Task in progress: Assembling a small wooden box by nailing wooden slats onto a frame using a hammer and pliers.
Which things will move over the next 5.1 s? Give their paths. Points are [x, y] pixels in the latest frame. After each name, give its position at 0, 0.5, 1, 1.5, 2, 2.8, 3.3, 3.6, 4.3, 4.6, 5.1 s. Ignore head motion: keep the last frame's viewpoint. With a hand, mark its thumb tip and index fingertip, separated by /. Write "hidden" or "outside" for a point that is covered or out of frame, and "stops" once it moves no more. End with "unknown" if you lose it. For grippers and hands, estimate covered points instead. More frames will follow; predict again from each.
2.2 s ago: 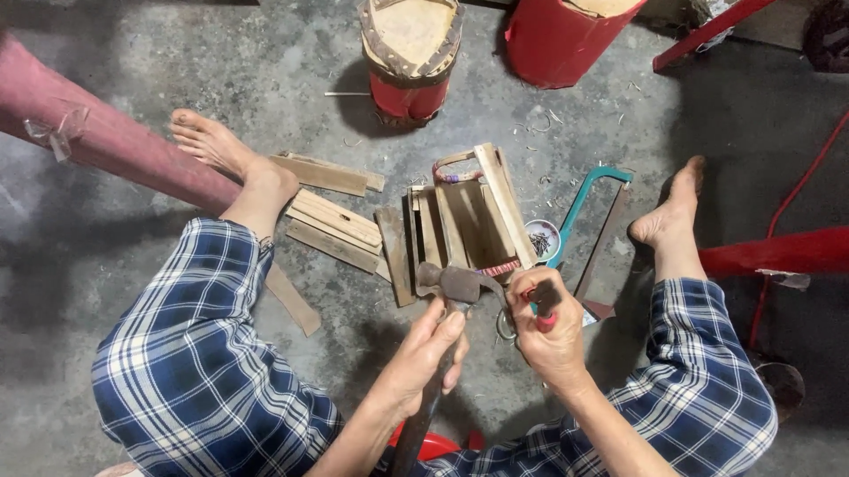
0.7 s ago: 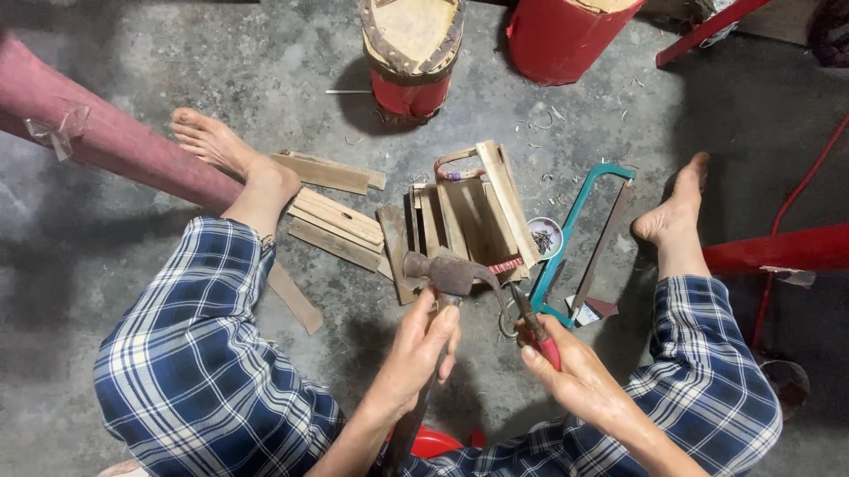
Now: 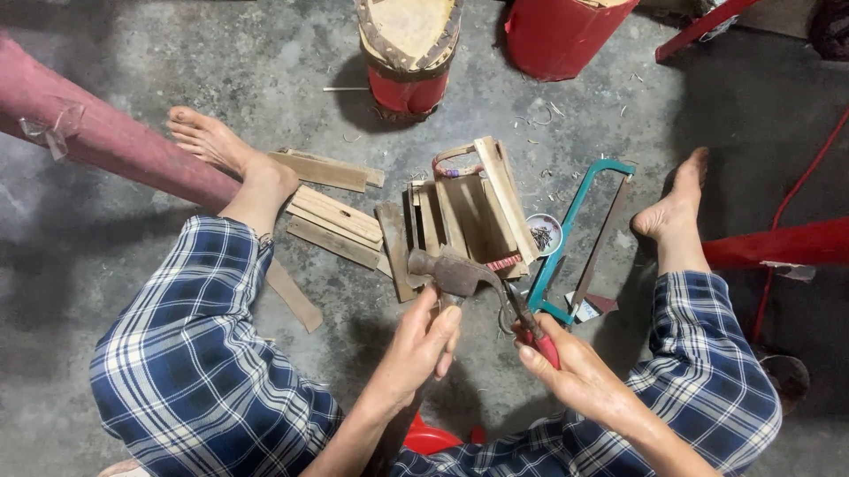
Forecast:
claw hammer: [440, 322] [440, 323] [439, 323] [436, 321] [431, 320] [381, 305] [353, 305] [361, 306] [354, 328] stops
red-handled pliers: [532, 327] [529, 326] [525, 324] [523, 313] [518, 305] [517, 318] [507, 336] [503, 323] [481, 336] stops
left hand: [457, 310]/[468, 281] [456, 309]/[467, 280] [456, 309]/[465, 286] [453, 307]/[456, 306] [451, 302]/[454, 299] [395, 268]/[395, 265] [360, 270]/[348, 264] [369, 259]/[354, 245] [461, 306]/[461, 297] [452, 301]/[451, 293] [450, 304]/[452, 300]
right hand: [523, 348]/[520, 334] [515, 344]/[525, 345] [515, 335]/[529, 339] [525, 325]/[540, 315] [529, 316]/[536, 310] [502, 316]/[493, 331] [504, 345]/[491, 360] [489, 333]/[478, 345] [463, 353]/[455, 310] [465, 346]/[455, 318] [461, 346]/[450, 306]

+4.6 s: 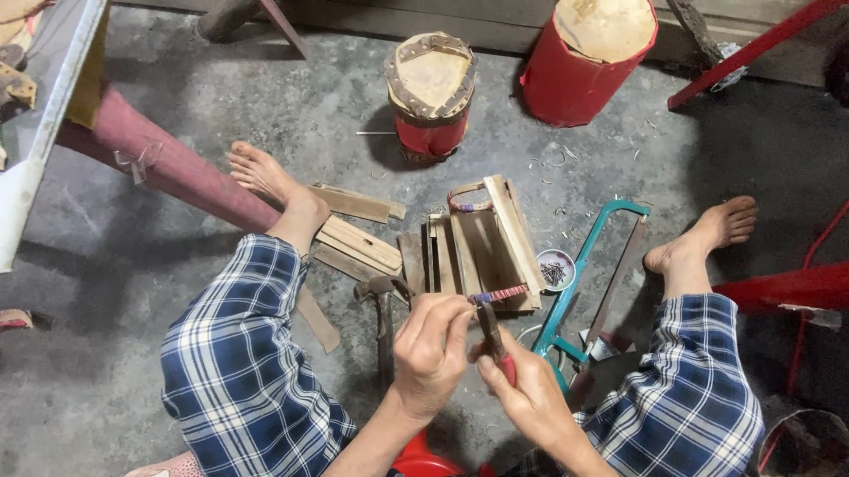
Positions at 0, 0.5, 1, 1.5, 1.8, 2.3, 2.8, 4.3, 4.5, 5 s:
claw hammer: [385, 334] [385, 334] [385, 334] [385, 334] [385, 334] [385, 334] hidden [394, 332] [430, 309] [430, 314]
red-handled pliers: [497, 351] [498, 349] [496, 350] [495, 346] [497, 346] [492, 347] [488, 355] [536, 326] [544, 330] [540, 338]
left hand: [469, 313]/[468, 304] [468, 315]/[469, 311] [468, 317]/[470, 311] [469, 318]/[469, 310] [466, 318]/[467, 310] [461, 308]/[457, 309] [398, 272]/[385, 258] [363, 342]/[425, 284] [436, 318]/[449, 293] [442, 320]/[447, 314]
right hand: [483, 361]/[475, 336] [479, 359]/[470, 323] [479, 360]/[471, 327] [481, 358]/[476, 329] [484, 355]/[481, 340] [482, 364]/[482, 352] [472, 359]/[467, 381] [514, 330]/[508, 327] [524, 337]/[519, 325] [534, 347]/[533, 323]

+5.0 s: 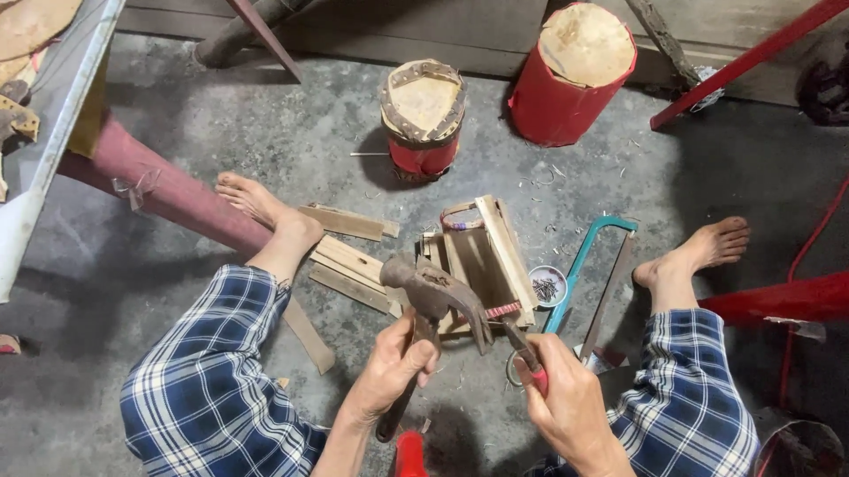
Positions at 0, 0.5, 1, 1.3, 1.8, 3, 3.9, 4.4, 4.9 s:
claw hammer: [422, 338] [426, 342] [430, 342] [429, 343] [432, 343] [431, 357] [431, 361] [420, 364] [412, 358]
red-handled pliers: [531, 362] [525, 361] [523, 364] [522, 363] [519, 358] [507, 363] stops
left hand: [433, 345]/[438, 338] [443, 353]/[441, 349] [449, 352]/[453, 340] [448, 354]/[456, 334] [445, 349]/[460, 320] [431, 348]/[446, 328] [436, 341]/[454, 348] [428, 341]/[446, 345] [431, 355]/[434, 353]
right hand: [525, 371]/[523, 347] [511, 372]/[510, 357] [499, 366]/[502, 366] [497, 365]/[499, 368] [504, 362]/[497, 346] [501, 366]/[499, 343] [495, 371]/[491, 341] [496, 376]/[487, 346] [498, 378]/[490, 348]

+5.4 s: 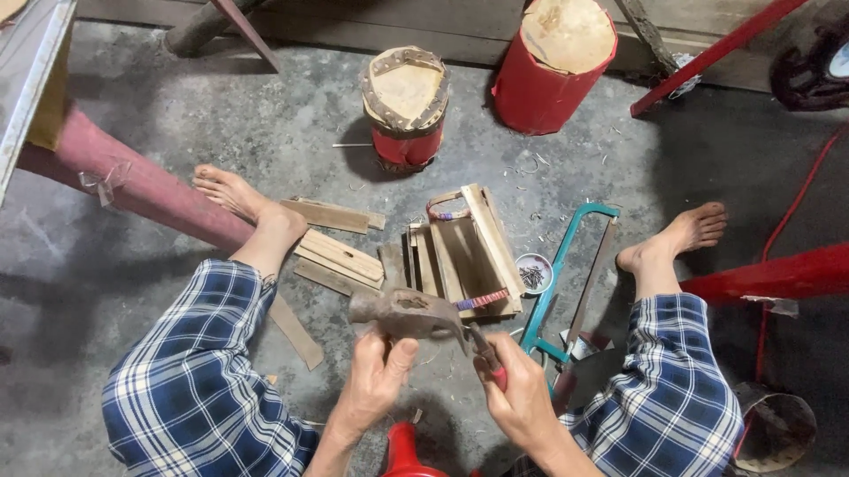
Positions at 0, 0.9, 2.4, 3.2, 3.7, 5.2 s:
claw hammer: [394, 351] [399, 351] [383, 330] stops
red-handled pliers: [490, 362] [494, 364] [541, 331] [532, 365] [555, 359] [571, 373]
left hand: [410, 342]/[418, 344] [418, 342]/[423, 345] [381, 288]/[360, 287] [505, 302]/[513, 295] [445, 254]/[446, 253] [443, 277]/[434, 278]
right hand: [489, 376]/[476, 353] [490, 374]/[481, 352] [522, 319]/[519, 332] [498, 355]/[488, 364] [547, 333]/[540, 348] [535, 281]/[533, 285]

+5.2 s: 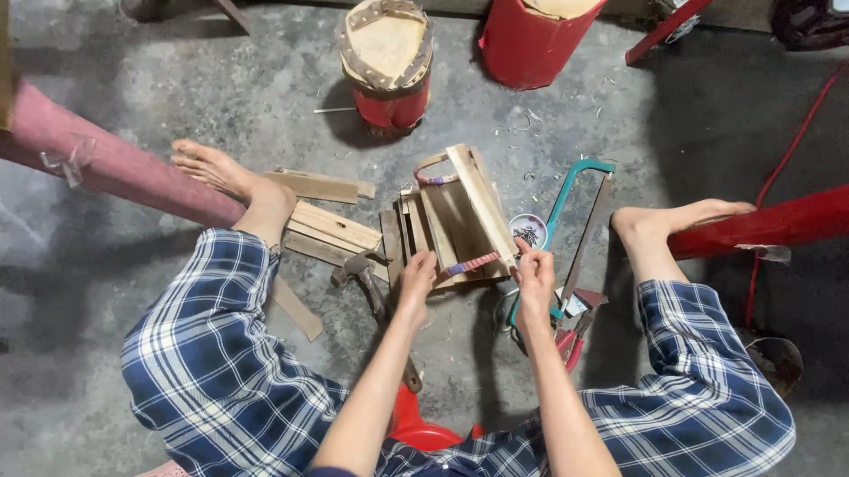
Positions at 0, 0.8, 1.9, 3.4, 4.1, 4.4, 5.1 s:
left hand: [433, 253]/[424, 254] [438, 267]/[412, 248] [421, 258]/[424, 241] [445, 279]/[425, 252] [438, 278]/[423, 258] [444, 287]/[441, 283] [461, 278]/[454, 269]
right hand: [526, 253]/[524, 257] [513, 250]/[513, 256] [515, 260]/[513, 265] [471, 272]/[466, 263] [465, 270]/[466, 274] [463, 269]/[465, 275] [450, 268]/[453, 272]

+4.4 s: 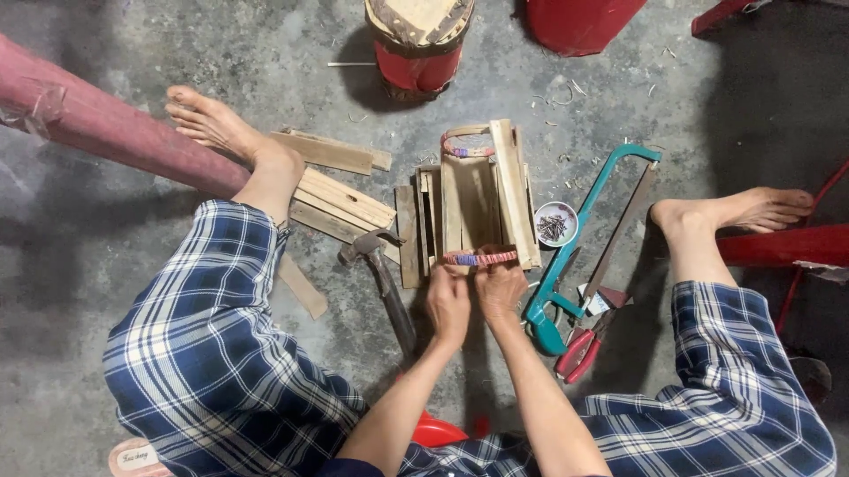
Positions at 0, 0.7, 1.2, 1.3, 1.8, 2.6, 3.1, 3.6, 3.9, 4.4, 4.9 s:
wooden slat box with striped hoops: [484, 197] [472, 208] [475, 208] [474, 207] [475, 206] [476, 205] [467, 202] [472, 195] stops
teal hacksaw: [592, 240] [592, 240] [592, 240] [592, 240] [592, 240] [592, 240] [592, 240] [592, 240] [592, 240] [610, 244] [629, 239]
left hand: [463, 275]/[459, 271] [480, 265]/[474, 255] [484, 268]/[477, 259] [485, 267]/[479, 262] [485, 266]/[480, 264] [486, 261]/[480, 264] [475, 259]/[473, 265] [479, 258]/[479, 263] stops
right hand: [484, 256]/[486, 263] [472, 257]/[474, 260] [481, 252]/[480, 261] [478, 255]/[478, 260] [480, 257]/[479, 266] [492, 274]/[491, 278] [589, 296]/[589, 285] [654, 304]/[652, 296] [637, 317]/[629, 316] [545, 346]/[560, 325] [582, 350]/[619, 343]

